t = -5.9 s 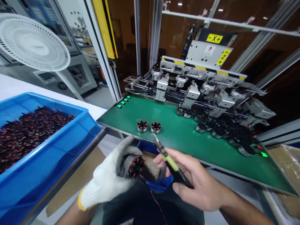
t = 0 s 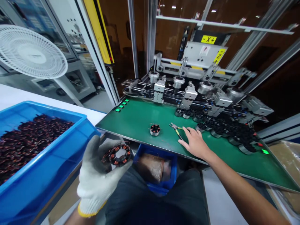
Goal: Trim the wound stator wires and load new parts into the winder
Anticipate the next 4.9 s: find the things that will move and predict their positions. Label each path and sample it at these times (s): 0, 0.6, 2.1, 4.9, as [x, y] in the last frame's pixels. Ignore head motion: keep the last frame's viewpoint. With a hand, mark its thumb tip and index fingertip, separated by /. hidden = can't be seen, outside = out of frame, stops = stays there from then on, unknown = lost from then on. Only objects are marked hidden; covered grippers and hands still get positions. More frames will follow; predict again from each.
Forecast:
green-handled wire cutters: [178, 132] [167, 196] [154, 163] [181, 131]
copper-wound stator: [120, 155] [122, 154] [139, 179] [65, 131]
left hand: [127, 159]/[97, 136] [130, 158]/[97, 133] [131, 185]/[139, 149] [71, 135]/[74, 133]
right hand: [178, 139]/[181, 129] outside/[155, 194] [155, 189]/[138, 165] unknown

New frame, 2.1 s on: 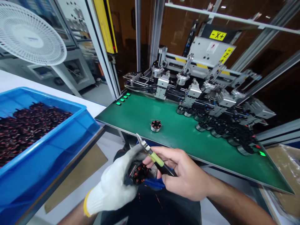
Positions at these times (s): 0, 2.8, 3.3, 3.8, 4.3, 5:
green-handled wire cutters: [156, 158] [181, 129] stops
copper-wound stator: [139, 173] [65, 120] hidden hidden hidden hidden
copper-wound stator: [156, 126] [156, 126] [156, 126] [156, 126] [154, 125] [157, 172]
left hand: [131, 178]/[141, 143] [70, 125]/[73, 122] [76, 122]/[79, 124] unknown

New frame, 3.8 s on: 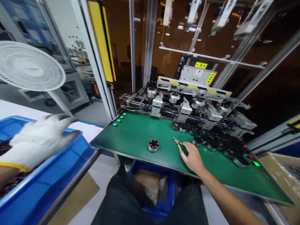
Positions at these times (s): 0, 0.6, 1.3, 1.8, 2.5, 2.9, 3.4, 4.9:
green-handled wire cutters: [180, 146] [180, 146] [180, 146] [180, 146] [178, 212] [177, 219] [172, 218] [160, 208]
copper-wound stator: [153, 145] [152, 145] [159, 201] [130, 179] [125, 179] [129, 183] [132, 185] [139, 205]
right hand: [180, 149]/[180, 144] [184, 149]/[183, 142] [175, 209]/[172, 210] [177, 156]/[180, 143] outside/[172, 214] outside/[164, 217] outside outside/[136, 200]

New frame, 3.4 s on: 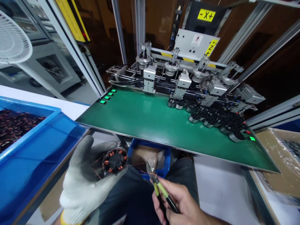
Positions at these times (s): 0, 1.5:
green-handled wire cutters: [159, 187] [137, 185]
copper-wound stator: [115, 161] [127, 176]
left hand: [123, 168]/[89, 136] [123, 187]/[130, 148]
right hand: outside/[154, 202] [144, 214]/[109, 178]

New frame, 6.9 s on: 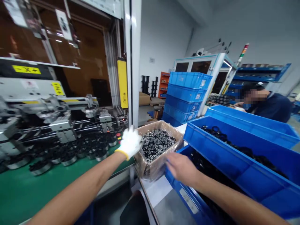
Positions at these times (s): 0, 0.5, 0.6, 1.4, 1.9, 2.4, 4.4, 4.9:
bare metal stator core: hidden hidden hidden [124, 194] [127, 201] [141, 201] hidden hidden
black plastic insulator cap: hidden hidden hidden [166, 159] [149, 201] [148, 206] hidden hidden
left hand: [143, 142]/[139, 141] [151, 144]/[148, 139] [152, 143]/[149, 138] [113, 188]/[125, 178] [130, 214]/[129, 180] [149, 223]/[145, 181] unknown

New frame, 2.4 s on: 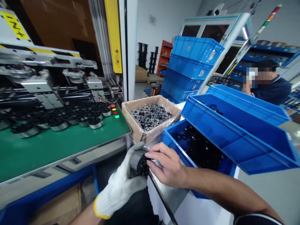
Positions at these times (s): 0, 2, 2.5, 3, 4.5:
bare metal stator core: [137, 161] hidden hidden [158, 160] [133, 163]
black plastic insulator cap: [144, 165] hidden hidden [156, 166] [128, 164]
right hand: [150, 162]/[145, 157] [213, 82]/[208, 87] unknown

